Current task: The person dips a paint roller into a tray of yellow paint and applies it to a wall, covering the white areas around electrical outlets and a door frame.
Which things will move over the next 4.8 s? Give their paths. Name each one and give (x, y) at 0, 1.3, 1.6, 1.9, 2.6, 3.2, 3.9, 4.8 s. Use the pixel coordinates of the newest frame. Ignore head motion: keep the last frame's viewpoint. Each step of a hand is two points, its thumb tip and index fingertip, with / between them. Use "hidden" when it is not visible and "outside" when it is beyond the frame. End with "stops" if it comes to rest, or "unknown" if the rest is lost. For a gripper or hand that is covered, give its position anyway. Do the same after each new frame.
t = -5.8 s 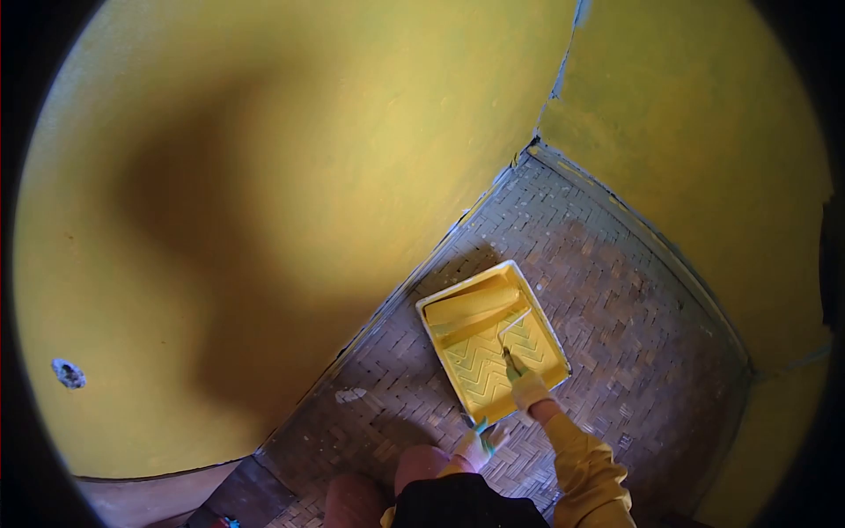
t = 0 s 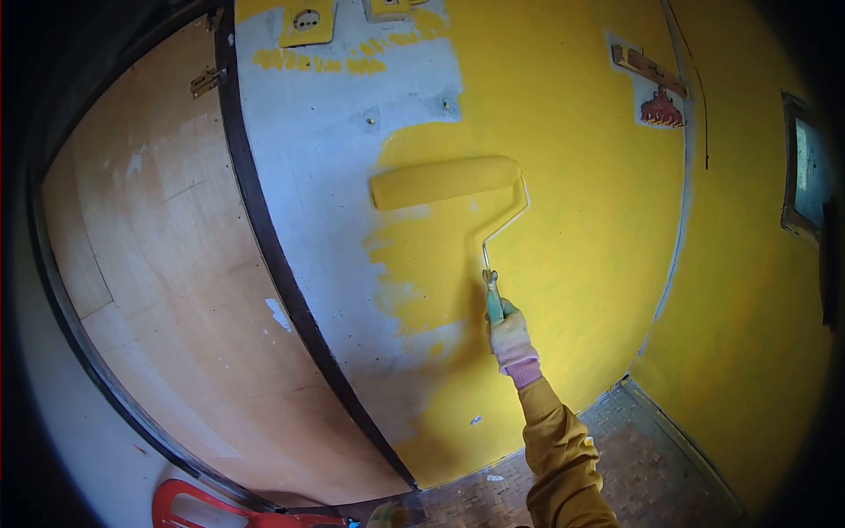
paint roller with yellow sleeve: (445, 182) (448, 211) (459, 294) (462, 317) (444, 295) (446, 321) (450, 336) (391, 75)
left hand: (400, 500)/(406, 496) (513, 289)/(512, 307) (510, 354)/(508, 365) (515, 371)/(515, 382) (515, 349)/(518, 359) (514, 369)/(515, 376) (519, 374)/(522, 379) (476, 159)/(486, 185)
right hand: (491, 306)/(490, 323) (494, 332)/(499, 321) (494, 384)/(500, 371) (498, 404)/(504, 392) (502, 384)/(507, 377) (503, 408)/(508, 393) (518, 407)/(522, 399) (469, 235)/(468, 220)

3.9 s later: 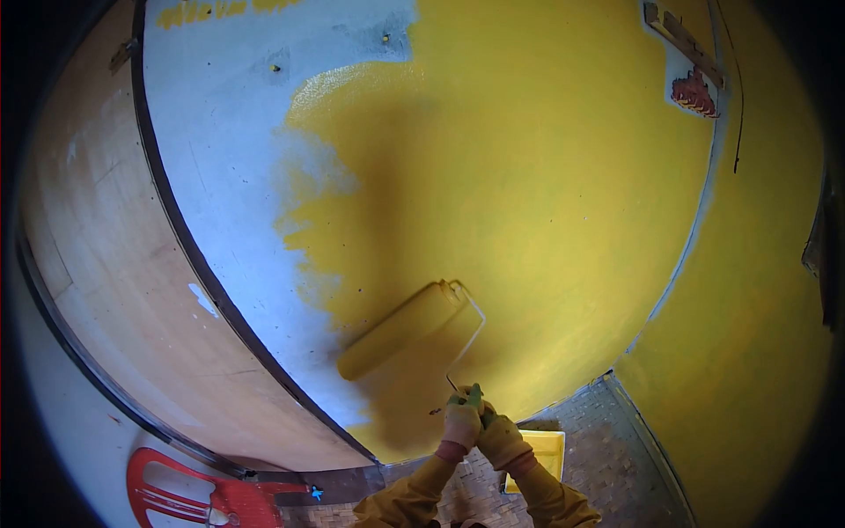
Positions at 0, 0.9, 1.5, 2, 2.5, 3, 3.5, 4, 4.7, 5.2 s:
paint roller with yellow sleeve: (399, 331) (278, 2) outside (324, 27) (341, 12) (360, 3) (360, 15) (192, 24) (155, 35) (164, 88)
left hand: (476, 388)/(478, 395) (387, 114)/(415, 156) (395, 110)/(393, 137) (411, 160)/(413, 126) (426, 172)/(427, 107) (453, 154)/(454, 105) (463, 173)/(447, 119) (290, 116)/(297, 141) (211, 139)/(224, 164) (226, 197)/(234, 216)
right hand: (468, 427)/(476, 415) (390, 233)/(394, 207) (376, 165)/(373, 167) (389, 185)/(386, 191) (408, 177)/(399, 186) (433, 166)/(425, 175) (436, 182)/(431, 191) (290, 214)/(294, 211) (202, 215)/(212, 217) (200, 259)/(213, 257)

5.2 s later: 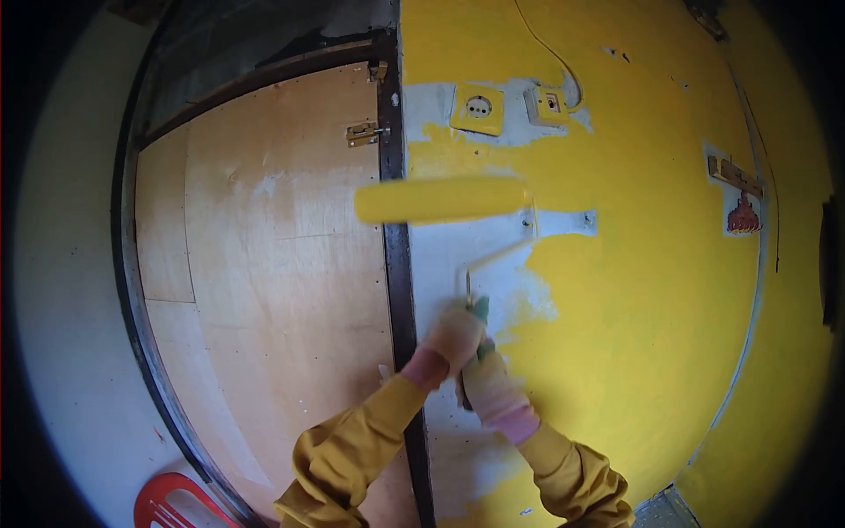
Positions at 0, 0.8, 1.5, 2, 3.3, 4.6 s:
paint roller with yellow sleeve: (441, 199) (375, 102) (362, 136) (363, 136) (357, 117) (373, 167)
left hand: (485, 305)/(481, 320) (435, 224)/(429, 240) (403, 240)/(401, 238) (407, 237)/(405, 237) (404, 228)/(402, 210) (415, 282)/(412, 276)
right hand: (464, 344)/(463, 346) (413, 282)/(410, 274) (385, 283)/(385, 254) (396, 267)/(394, 265) (399, 244)/(397, 257) (400, 321)/(396, 316)

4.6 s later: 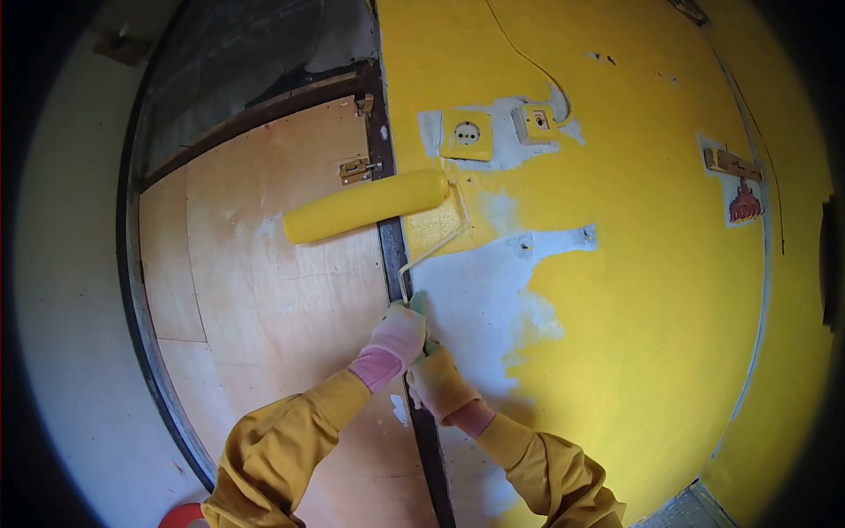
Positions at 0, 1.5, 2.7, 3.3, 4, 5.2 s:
paint roller with yellow sleeve: (367, 205) (363, 179) (393, 87) (473, 183) (478, 236) (463, 260)
left hand: (418, 315)/(416, 308) (396, 281)/(385, 309) (380, 340)/(381, 326) (466, 380)/(462, 366) (541, 300)/(537, 321) (518, 343)/(509, 353)
right hand: (405, 354)/(401, 350) (387, 322)/(369, 352) (444, 183)/(452, 219) (544, 338)/(541, 379) (551, 343)/(552, 376) (514, 426)/(516, 425)

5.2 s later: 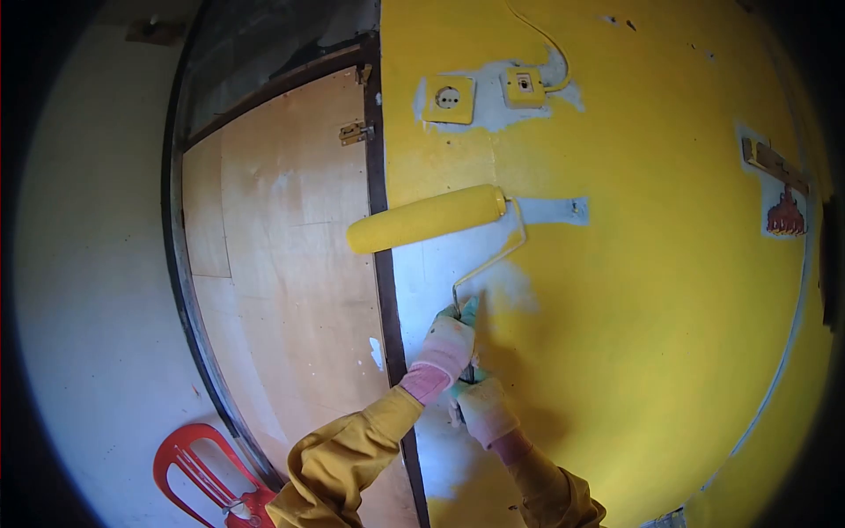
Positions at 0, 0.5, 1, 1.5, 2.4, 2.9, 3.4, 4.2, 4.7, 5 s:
paint roller with yellow sleeve: (428, 218) (454, 160) (444, 161) (445, 132) (463, 169) (516, 132) (525, 164) (513, 152) (508, 145) (512, 151)
left hand: (477, 307)/(471, 317) (493, 279)/(499, 263) (473, 293)/(481, 272) (476, 288)/(488, 257) (500, 296)/(502, 276) (568, 259)/(565, 252) (567, 278)/(568, 274) (561, 278)/(561, 260) (565, 266)/(560, 253) (566, 274)/(563, 246)
right hand: (448, 389)/(451, 388) (451, 333)/(452, 352) (431, 320)/(430, 328) (443, 306)/(444, 315) (460, 343)/(462, 347) (532, 309)/(535, 308) (535, 323)/(543, 314) (532, 335)/(535, 330) (538, 310)/(544, 320) (546, 315)/(547, 320)

